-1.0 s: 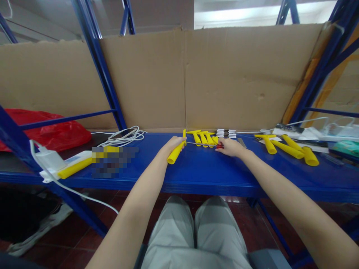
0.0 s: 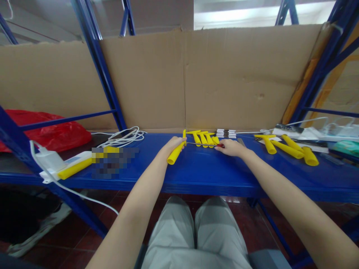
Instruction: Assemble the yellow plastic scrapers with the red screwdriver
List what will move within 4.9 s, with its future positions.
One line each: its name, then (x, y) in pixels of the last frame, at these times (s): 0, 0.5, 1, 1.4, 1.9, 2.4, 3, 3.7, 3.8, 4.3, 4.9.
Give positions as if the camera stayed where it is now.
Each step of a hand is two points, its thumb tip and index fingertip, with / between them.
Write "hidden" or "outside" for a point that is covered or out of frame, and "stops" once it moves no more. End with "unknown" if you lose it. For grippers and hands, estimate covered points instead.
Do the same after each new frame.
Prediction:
yellow plastic scraper: (177, 151) (177, 151) (177, 151) (177, 151) (178, 150) (185, 151) (191, 154) (191, 154) (192, 154) (191, 155) (185, 153)
red-handled screwdriver: (220, 146) (221, 146) (221, 147) (221, 147) (221, 150) (210, 151) (210, 151) (210, 151) (210, 151) (210, 151) (216, 148)
left hand: (187, 139)/(186, 143) (186, 139)/(186, 143) (187, 139)/(186, 143) (187, 138)/(186, 142) (187, 136)/(187, 141) (196, 137)/(197, 144) (207, 141)/(204, 148) (206, 140)/(203, 147) (205, 141)/(204, 147) (207, 142)/(204, 148) (199, 138)/(197, 145)
right hand: (215, 147)/(219, 148) (217, 148)/(221, 147) (218, 149)/(222, 147) (218, 151)/(222, 148) (216, 154)/(216, 153) (208, 146)/(207, 145) (207, 145)/(207, 147) (209, 145)/(209, 146) (209, 145)/(209, 146) (209, 147)/(209, 149) (211, 149)/(212, 149)

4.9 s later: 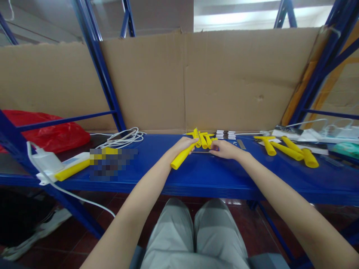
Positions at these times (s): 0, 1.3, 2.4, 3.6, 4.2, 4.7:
yellow plastic scraper: (185, 154) (177, 151) (177, 151) (176, 153) stops
red-handled screwdriver: (215, 150) (225, 147) stops
left hand: (199, 139)/(197, 146) (188, 138)/(187, 143) (188, 137)/(186, 144) (188, 144)/(185, 146) stops
right hand: (211, 151)/(211, 151) (221, 150)/(225, 147) (221, 148)/(223, 149) (220, 150)/(223, 148) stops

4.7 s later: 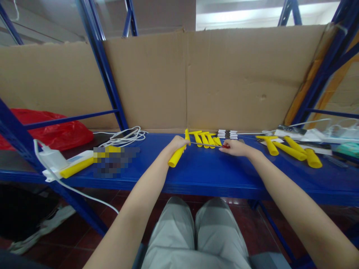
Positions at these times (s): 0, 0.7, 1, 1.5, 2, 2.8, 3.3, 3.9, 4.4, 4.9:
right hand: (220, 149)/(224, 150) (220, 149)/(224, 151) (221, 150)/(225, 150) (221, 150)/(225, 150) (220, 150)/(225, 153) (224, 151)/(227, 147) (226, 154)/(230, 149) (223, 154)/(227, 149) (224, 155)/(227, 150) (221, 152)/(221, 149)

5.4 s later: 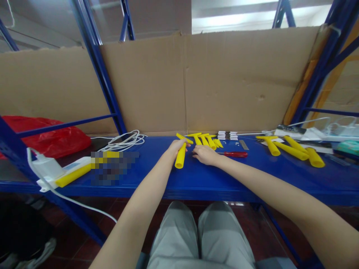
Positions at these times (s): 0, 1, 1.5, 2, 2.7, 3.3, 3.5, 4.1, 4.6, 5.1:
yellow plastic scraper: (181, 153) (205, 148) hidden hidden (192, 144) (190, 138) (185, 139) stops
red-handled screwdriver: (230, 154) (230, 154) (230, 154) (230, 154) (230, 154) (230, 154) (229, 153) (226, 145) stops
left hand: (187, 141)/(190, 142) (212, 138)/(215, 138) unknown
right hand: (194, 155)/(194, 155) (241, 143)/(240, 145) (240, 143)/(239, 144) (237, 143)/(236, 144) (231, 146)/(224, 145) (225, 148)/(226, 151) (224, 155)/(227, 155) (222, 148)/(225, 148) stops

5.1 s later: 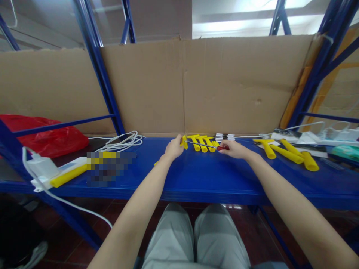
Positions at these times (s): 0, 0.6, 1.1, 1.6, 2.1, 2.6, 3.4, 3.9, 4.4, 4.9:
yellow plastic scraper: (184, 143) (184, 144) (183, 144) (183, 144) (183, 144) (181, 145) (176, 161) stops
left hand: (181, 146)/(183, 141) (181, 146)/(183, 142) (181, 146)/(182, 142) (181, 145)/(181, 141) (181, 145)/(182, 141) (182, 149)/(182, 141) (183, 151)/(183, 141) (182, 149)/(181, 139) (182, 151)/(180, 141) (181, 154)/(180, 143)
right hand: (219, 150)/(223, 150) (218, 151)/(221, 151) (217, 151)/(220, 151) (217, 151)/(220, 151) (217, 151)/(220, 151) (216, 152)/(217, 151) (216, 148)/(218, 149) (216, 145)/(217, 143) (216, 145)/(217, 145) (214, 149)/(216, 150)

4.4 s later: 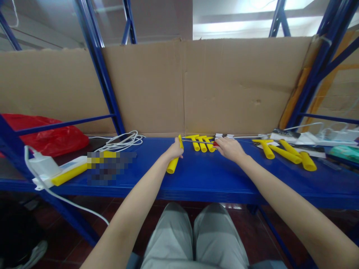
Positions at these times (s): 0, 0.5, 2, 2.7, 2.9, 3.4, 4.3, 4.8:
red-handled screwdriver: (217, 143) (217, 148) (218, 148) stops
right hand: (215, 145)/(216, 144) (213, 148)/(215, 150) (213, 149)/(215, 149) (214, 149)/(218, 150) (214, 151)/(218, 149) (214, 150)/(219, 150) (213, 152)/(217, 156) (214, 152)/(216, 155)

